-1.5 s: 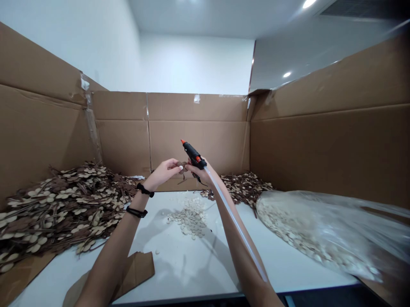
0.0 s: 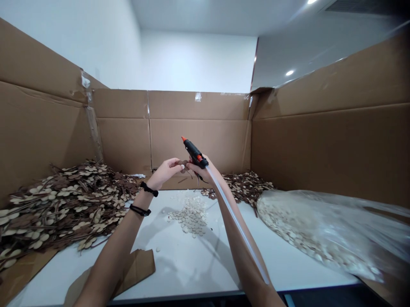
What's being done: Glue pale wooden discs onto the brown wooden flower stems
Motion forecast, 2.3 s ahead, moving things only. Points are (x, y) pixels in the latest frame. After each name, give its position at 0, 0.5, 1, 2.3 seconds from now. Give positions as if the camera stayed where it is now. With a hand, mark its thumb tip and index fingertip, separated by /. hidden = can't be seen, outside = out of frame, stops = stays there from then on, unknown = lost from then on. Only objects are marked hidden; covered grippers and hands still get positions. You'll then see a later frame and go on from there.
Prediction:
left hand: (185, 166)/(185, 167) (186, 166)/(187, 166) (183, 168)/(185, 168) (172, 155)/(178, 158)
right hand: (188, 160)/(185, 155) (187, 159)/(184, 155) (187, 159)/(184, 154) (190, 162)/(194, 161)

